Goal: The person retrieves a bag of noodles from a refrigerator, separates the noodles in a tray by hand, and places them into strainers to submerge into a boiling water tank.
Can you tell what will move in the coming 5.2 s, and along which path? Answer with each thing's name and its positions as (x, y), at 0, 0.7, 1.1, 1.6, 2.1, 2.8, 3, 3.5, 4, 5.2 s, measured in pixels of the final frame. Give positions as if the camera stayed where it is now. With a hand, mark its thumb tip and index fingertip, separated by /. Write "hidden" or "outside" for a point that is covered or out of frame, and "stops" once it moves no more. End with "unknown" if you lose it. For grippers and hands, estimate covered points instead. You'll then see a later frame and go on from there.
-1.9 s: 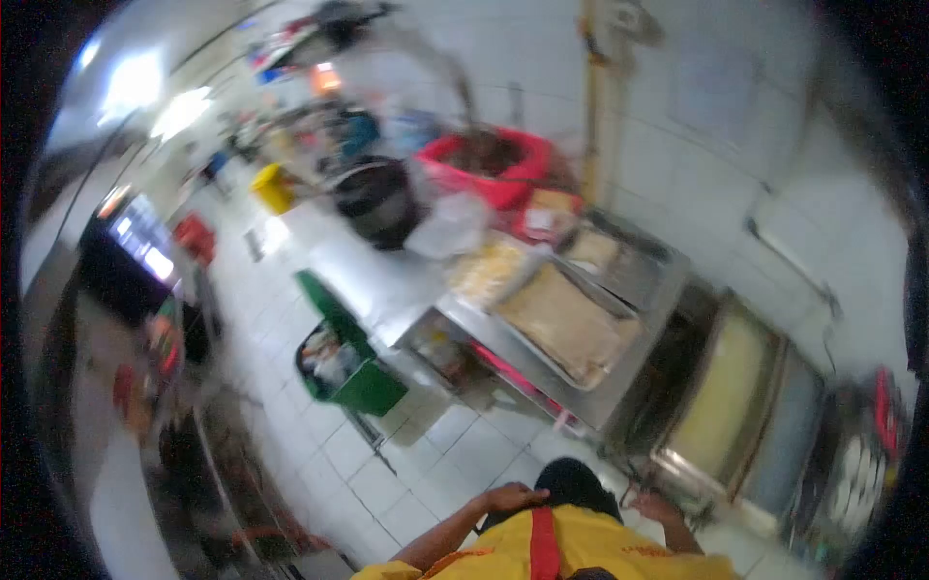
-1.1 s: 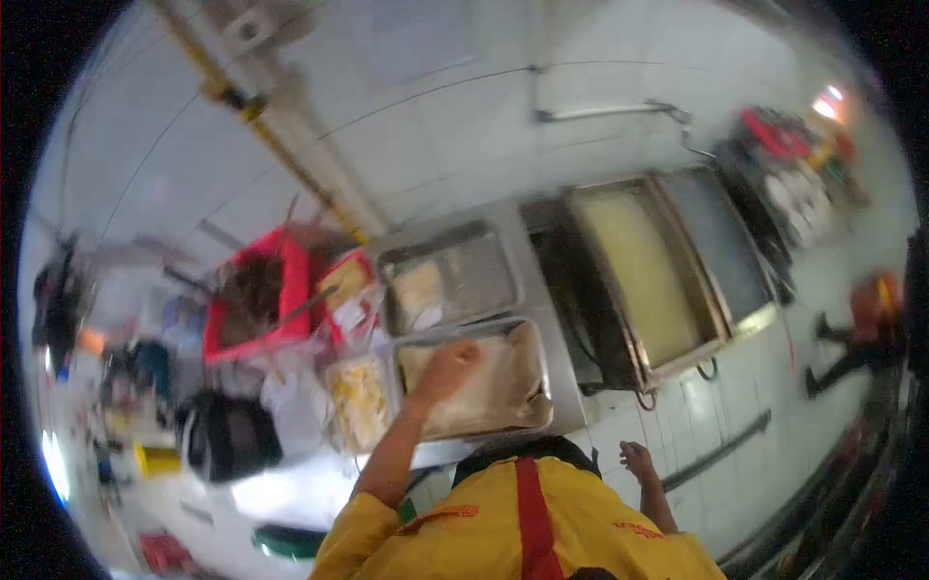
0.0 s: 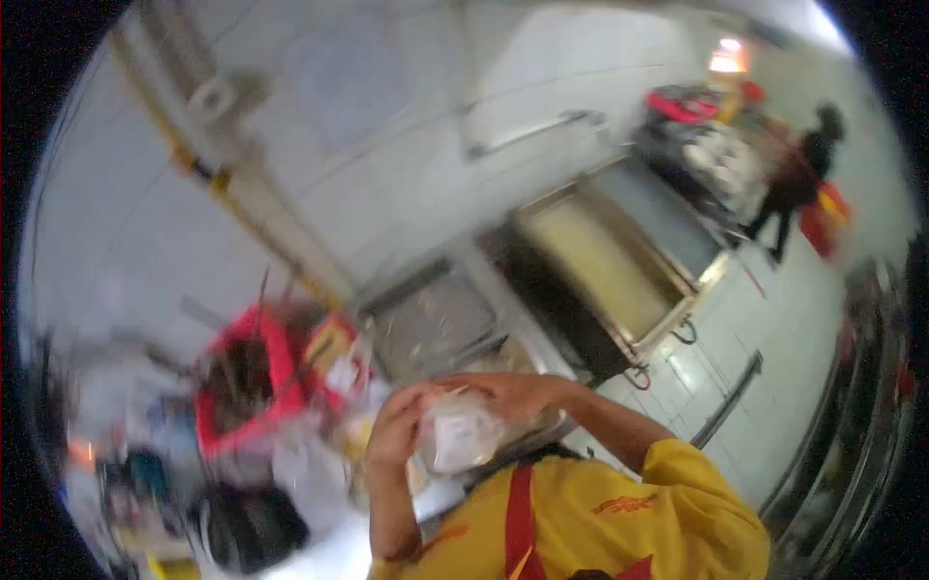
small clear bag of noodles: (462, 429) (465, 419) (484, 437) (475, 441) (466, 458) (475, 447) (482, 450) (468, 443) (473, 439) (477, 435)
white paper label: (462, 431) (462, 383) (473, 386) stops
left hand: (427, 402)/(435, 391) (455, 431)/(455, 421) (464, 435)/(467, 436) (456, 439)/(467, 440) (452, 460)/(450, 455) (458, 461)/(446, 448) (465, 451)/(457, 444) (450, 438)/(450, 440) (451, 431)/(457, 432) (467, 430)/(468, 425)
right hand: (484, 435)/(444, 385) (478, 425)/(473, 420) (487, 446)/(484, 435) (479, 452)/(480, 445) (478, 473)/(472, 448) (494, 450)/(478, 428) (491, 451)/(476, 436) (478, 426)/(465, 405) (462, 416)/(456, 390) (488, 422)/(484, 420)

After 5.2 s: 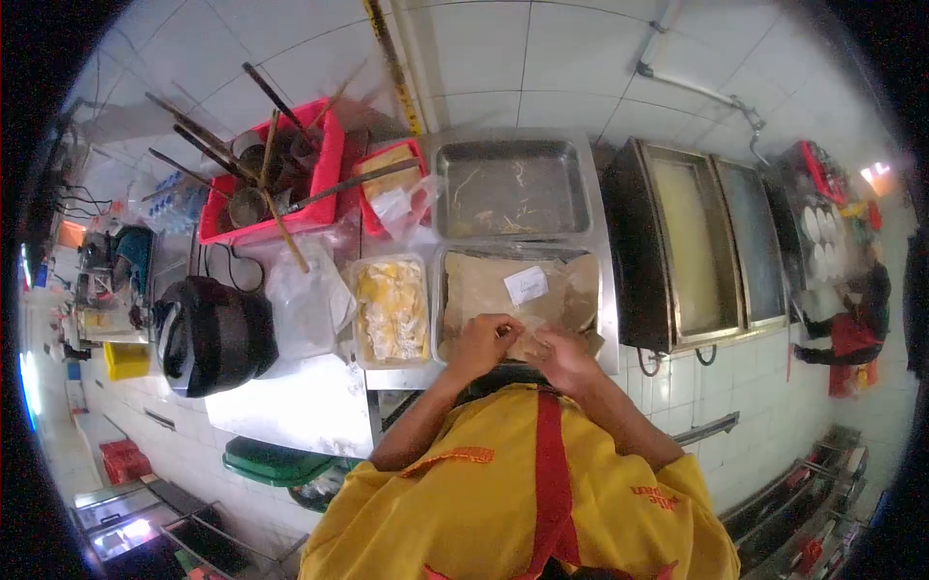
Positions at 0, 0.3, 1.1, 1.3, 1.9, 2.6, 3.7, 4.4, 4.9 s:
small clear bag of noodles: (528, 342) (522, 343) (510, 339) (498, 327) (460, 216) (454, 389) hidden hidden hidden
left hand: (517, 331)/(519, 325) (512, 327)/(514, 329) (509, 322)/(510, 316) (505, 311)/(509, 299) (389, 419)/(390, 404) (546, 535)/(559, 527) outside outside/(258, 578) (228, 551)/(237, 553)
right hand: (540, 333)/(535, 327) (542, 336)/(550, 324) (525, 343)/(527, 314) (520, 326)/(518, 312) (482, 224)/(482, 217) (394, 481)/(382, 469) (325, 534)/(324, 524) (265, 501)/(270, 495) (199, 492)/(202, 489)

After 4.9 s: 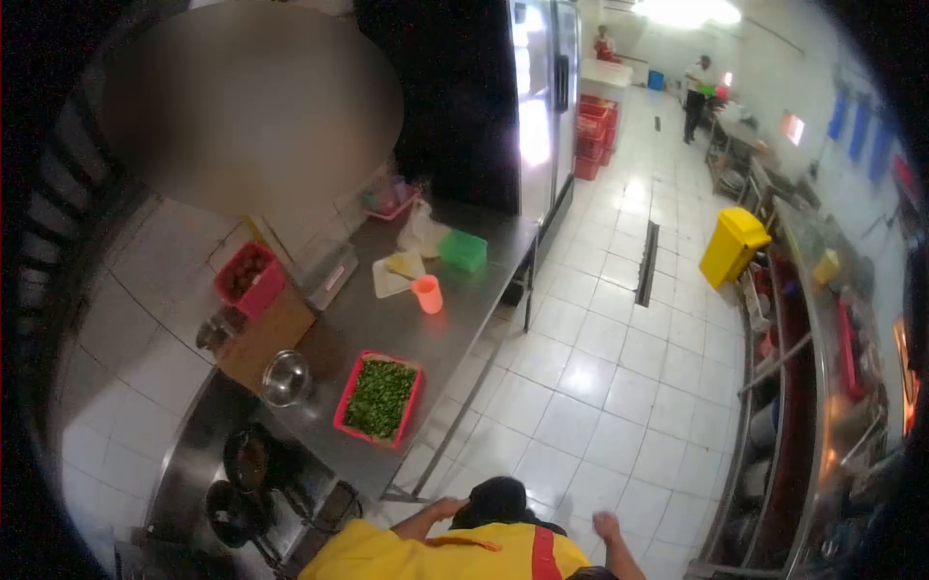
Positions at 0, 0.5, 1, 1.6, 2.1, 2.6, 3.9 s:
large clear bag of noodles: hidden hidden hidden hidden (513, 30) (513, 30) (543, 19)
glass refrigerator door: (533, 101) (533, 101) (533, 101) (520, 67) (545, 56) (593, 101) (595, 107)
left hand: (466, 504)/(457, 510) (524, 371)/(513, 381) (586, 235)/(584, 245) (568, 100)/(560, 100) (581, 80)/(581, 85) (646, 125)/(646, 133) (665, 176)/(661, 174)
right hand: (594, 517)/(595, 519) (645, 387)/(646, 396) (666, 301)/(668, 310) (645, 202)/(646, 206) (627, 173)/(628, 177) (579, 141)/(575, 146) (544, 36)/(549, 27)

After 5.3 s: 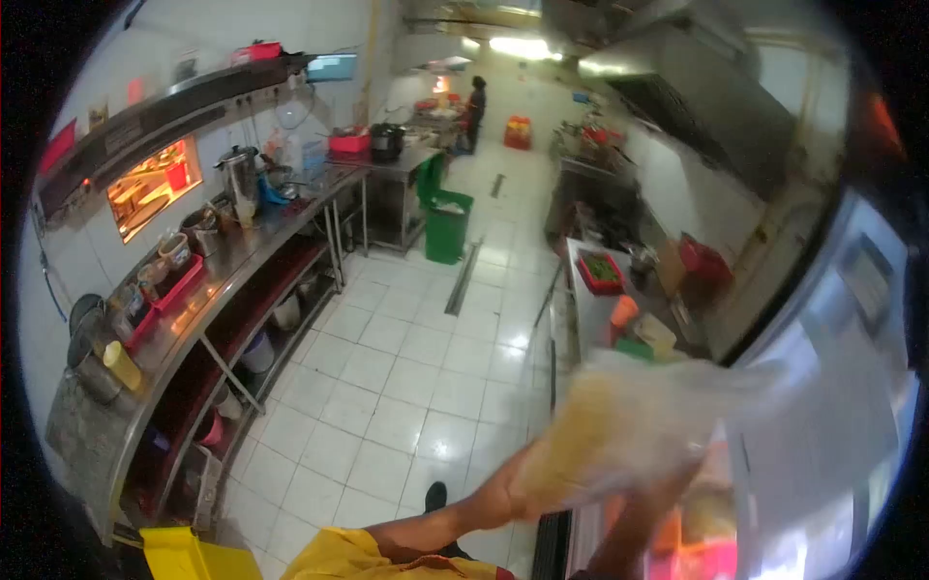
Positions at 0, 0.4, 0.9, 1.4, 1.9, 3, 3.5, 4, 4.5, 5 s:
large clear bag of noodles: (617, 428) (517, 287) (545, 221) (518, 170) (531, 145) (498, 117) (469, 108) (435, 103) (407, 112) (399, 117)
left hand: (538, 494)/(565, 440) (488, 311)/(493, 303) (540, 226)/(538, 223) (513, 170)/(516, 169) (528, 145)/(529, 145) (497, 111)/(495, 114) (473, 108)/(469, 109) (438, 102)/(435, 103) (402, 111)/(402, 113) (398, 114)/(394, 116)
right hand: (666, 426)/(694, 408) (559, 261)/(543, 264) (563, 199)/(560, 208) (524, 157)/(524, 165) (535, 134)/(536, 140) (498, 118)/(498, 117) (469, 103)/(469, 105) (435, 98)/(435, 101) (406, 104)/(407, 107) (399, 113)/(400, 115)

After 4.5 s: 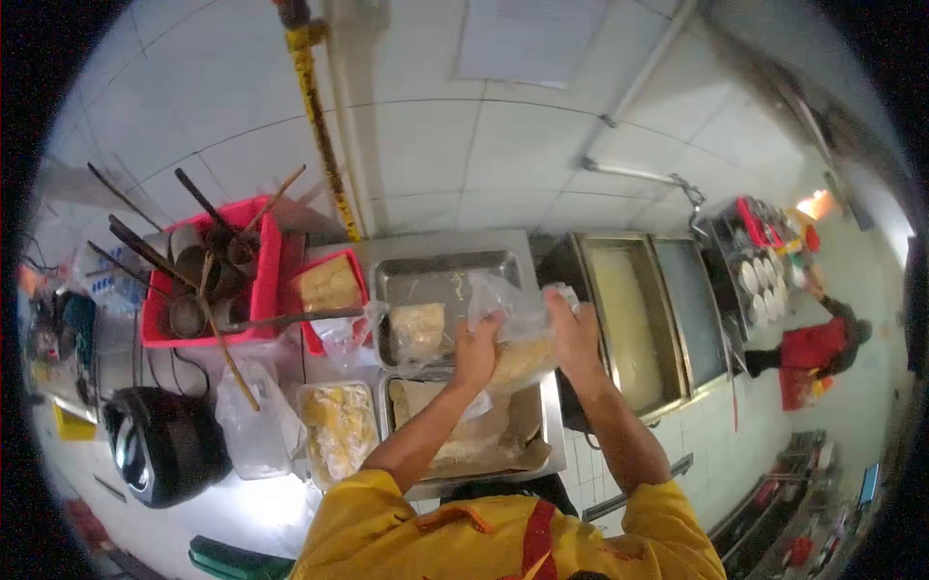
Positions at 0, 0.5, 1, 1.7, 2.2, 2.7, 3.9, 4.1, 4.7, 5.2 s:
large clear bag of noodles: (520, 336) (496, 294) (492, 327) (481, 332) (494, 324) (497, 325) (474, 344) (481, 331) (493, 325) (485, 325)
yellow noodle bundle: hidden hidden hidden (486, 320) (508, 303) (606, 357) (459, 437) stops
yellow noodle bundle: hidden hidden hidden hidden hidden hidden hidden (474, 299) (496, 427) (488, 434)
left hand: (488, 314)/(491, 312) (475, 288)/(470, 270) (481, 327)/(478, 296) (470, 325)/(474, 294) (479, 337)/(474, 296) (479, 332)/(477, 299) (464, 317)/(467, 304) (471, 330)/(473, 311) (499, 311)/(483, 298) (491, 285)/(479, 273)
right hand: (558, 294)/(550, 312) (528, 272)/(518, 284) (509, 375)/(502, 373) (487, 336)/(498, 310) (506, 320)/(514, 297) (639, 343)/(581, 326) (499, 338)/(503, 322) (499, 326)/(507, 314) (508, 445)/(507, 424) (502, 347)/(518, 315)

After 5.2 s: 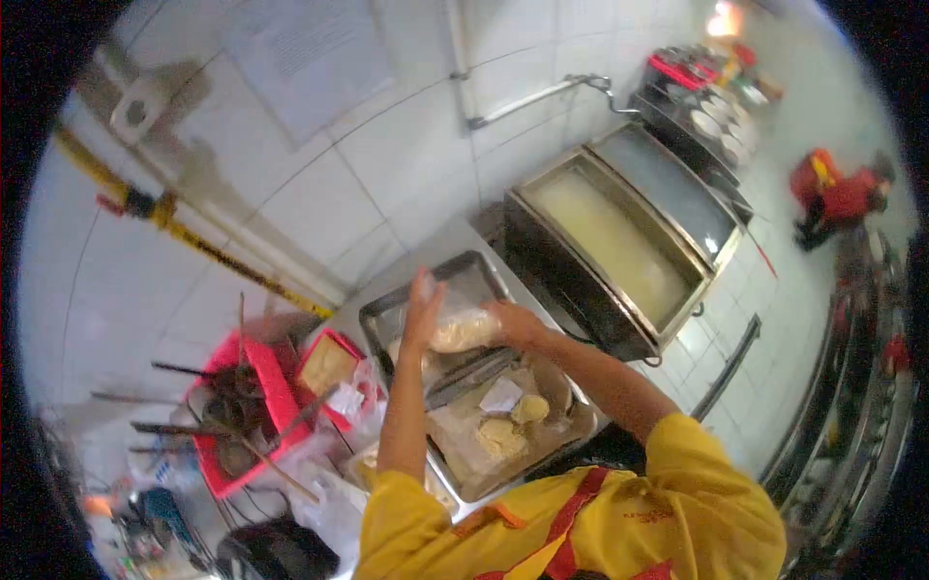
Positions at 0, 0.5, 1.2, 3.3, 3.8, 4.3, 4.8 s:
yellow noodle bundle: (531, 409) (531, 409) hidden hidden hidden hidden (459, 407)
left hand: (444, 291)/(433, 285) (440, 306)/(427, 296) (671, 359)/(654, 361) unknown
right hand: (485, 340)/(483, 303) (478, 301)/(481, 292) (714, 405)/(713, 410) unknown

